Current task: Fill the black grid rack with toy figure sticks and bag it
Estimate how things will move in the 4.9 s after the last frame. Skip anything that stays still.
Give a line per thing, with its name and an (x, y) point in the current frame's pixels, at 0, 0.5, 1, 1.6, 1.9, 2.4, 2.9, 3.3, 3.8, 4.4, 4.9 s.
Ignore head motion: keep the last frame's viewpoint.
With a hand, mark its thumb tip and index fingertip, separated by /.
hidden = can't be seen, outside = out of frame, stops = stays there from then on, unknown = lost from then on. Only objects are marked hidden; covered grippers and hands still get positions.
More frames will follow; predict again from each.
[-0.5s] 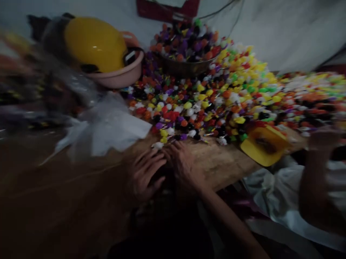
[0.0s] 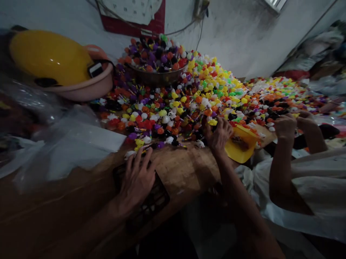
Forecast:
black grid rack: (143, 196) (143, 196) (143, 196) (143, 196) (143, 196) (112, 184) (123, 186) (127, 192) (126, 204) (132, 198) (133, 196)
orange pumpkin stick with purple collar: hidden hidden hidden hidden hidden hidden hidden (152, 151) (134, 168) (105, 173) (104, 181)
left hand: (151, 171)/(159, 158) (192, 128)/(191, 110) (163, 139)/(171, 126) (176, 167)/(173, 147) (160, 165)/(161, 148) (143, 178)/(141, 162) (151, 191)/(152, 176) (117, 199)/(121, 186) (105, 198)/(102, 189) (103, 196)/(101, 190) (105, 195)/(104, 190)
right hand: (208, 125)/(215, 118) (198, 111)/(203, 109) (167, 133)/(164, 124) (189, 122)/(192, 118) (164, 129)/(168, 121) (191, 145)/(188, 144) (160, 146)/(160, 146) (159, 164)/(160, 165) (122, 188)/(127, 184) (88, 198)/(92, 195) (90, 201)/(96, 201)

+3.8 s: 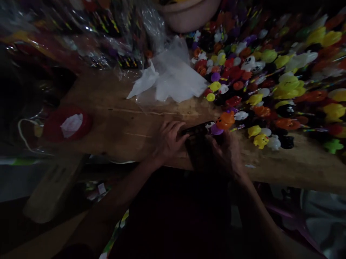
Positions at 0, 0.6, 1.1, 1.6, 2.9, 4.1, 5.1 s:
orange pumpkin stick with purple collar: (224, 122) (194, 114) (189, 121) (185, 121) (192, 116) (198, 113) (196, 112)
yellow figure stick with white collar: hidden hidden hidden hidden (264, 139) (252, 115) (208, 110)
left hand: (188, 134)/(187, 126) (184, 132)/(183, 127) (184, 132)/(185, 128) (183, 132)/(185, 129) (193, 128)/(192, 127) (196, 128)/(196, 126) (209, 130)/(213, 99)
right hand: (207, 134)/(209, 133) (183, 127)/(183, 127) (183, 130)/(184, 132) (180, 129)/(180, 132) (286, 131)/(278, 131) (241, 124)/(247, 123) (204, 125)/(201, 127)

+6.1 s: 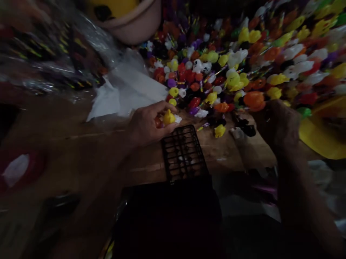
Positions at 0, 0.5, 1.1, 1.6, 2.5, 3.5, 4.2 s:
orange pumpkin stick with orange collar: (254, 101) (191, 115) (191, 115) (182, 120) stops
black figure stick with yellow collar: hidden hidden hidden hidden (262, 109) (208, 127) (213, 119)
left hand: (175, 124)/(174, 113) (171, 127)/(175, 115) (171, 125)/(175, 110) (180, 129)/(183, 116) (213, 136)/(229, 117) (193, 149)/(197, 140) (187, 148)/(189, 143)
right hand: (248, 112)/(251, 110) (182, 125)/(182, 126) (178, 125)/(180, 125) (177, 130)/(176, 132) (261, 114)/(261, 99) (201, 136)/(198, 136) (196, 132)/(196, 133)

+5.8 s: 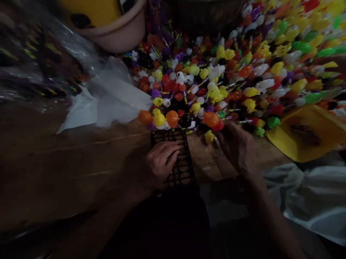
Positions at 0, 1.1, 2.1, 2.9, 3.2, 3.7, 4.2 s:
black grid rack: (173, 158) (153, 157) (177, 156) (152, 165) (149, 161) (155, 174) (164, 169)
orange pumpkin stick with red collar: (212, 120) (157, 151) (156, 176) (157, 204) (157, 202) (151, 193) (175, 211)
yellow cat stick with black collar: (209, 137) (209, 137) (209, 137) (168, 134) (156, 126) (147, 132) (137, 134)
left hand: (176, 150)/(180, 148) (157, 169)/(153, 152) (165, 156)/(171, 153) (154, 183)/(159, 173) (152, 182)/(159, 170) (149, 183)/(160, 175) (170, 182)/(181, 174)
right hand: (214, 129)/(214, 129) (164, 167)/(161, 164) (218, 119)/(211, 117) (153, 147)/(158, 145) (146, 143)/(151, 143) (148, 144)/(151, 146) (233, 127)/(229, 125)

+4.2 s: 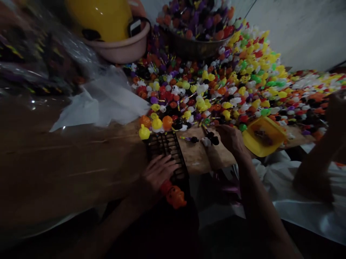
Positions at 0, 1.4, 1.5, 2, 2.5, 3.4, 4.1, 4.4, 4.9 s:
black grid rack: (167, 158) (163, 159) (163, 158) (163, 151) (162, 154) (163, 155) (165, 160) (161, 158) (161, 157)
orange pumpkin stick with red collar: (174, 196) (144, 161) (144, 157) (146, 188) (166, 184) (168, 182) (162, 189) (161, 184) (168, 176)
black round figure stick: (214, 140) (201, 165) (200, 165) (178, 150) (166, 129) (164, 128) (156, 132) (151, 131) (151, 131)
left hand: (168, 174)/(178, 166) (166, 163)/(168, 154) (166, 160)/(168, 154) (158, 167)/(158, 150) (158, 174)/(163, 162) (156, 173)/(163, 163) (154, 175)/(164, 164) (154, 168)/(162, 157) (161, 164)/(169, 154)
right hand: (216, 129)/(212, 128) (185, 161)/(184, 156) (186, 161)/(184, 158) (178, 161)/(175, 159) (156, 139)/(161, 141) (156, 139)/(158, 137) (159, 144)/(157, 142) (208, 121)/(205, 123) (210, 108)/(207, 102)

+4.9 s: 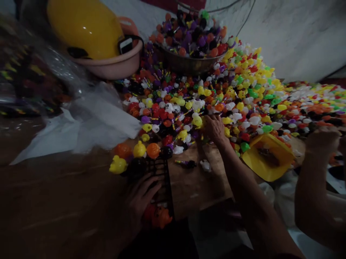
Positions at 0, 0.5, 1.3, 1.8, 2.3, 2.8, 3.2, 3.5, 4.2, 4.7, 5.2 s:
orange pumpkin stick with red collar: (159, 217) (163, 209) (162, 209) (162, 208) (160, 210) (163, 206) (160, 212) (159, 214) (157, 211) (158, 209) (167, 204)
pale yellow ghost stick with white collar: hidden (198, 126) (183, 150) (170, 171) (173, 160) (161, 155) (161, 157) (157, 160) (153, 159) stops
left hand: (152, 198)/(162, 183) (156, 202)/(163, 184) (158, 200)/(160, 182) (153, 201)/(156, 179) (154, 200)/(157, 179) (153, 198)/(158, 179) (148, 198)/(157, 181) (155, 207)/(158, 182) (156, 207)/(158, 180) (157, 209)/(157, 178) (163, 200)/(163, 177)
right hand: (208, 124)/(206, 118) (207, 132)/(204, 132) unknown

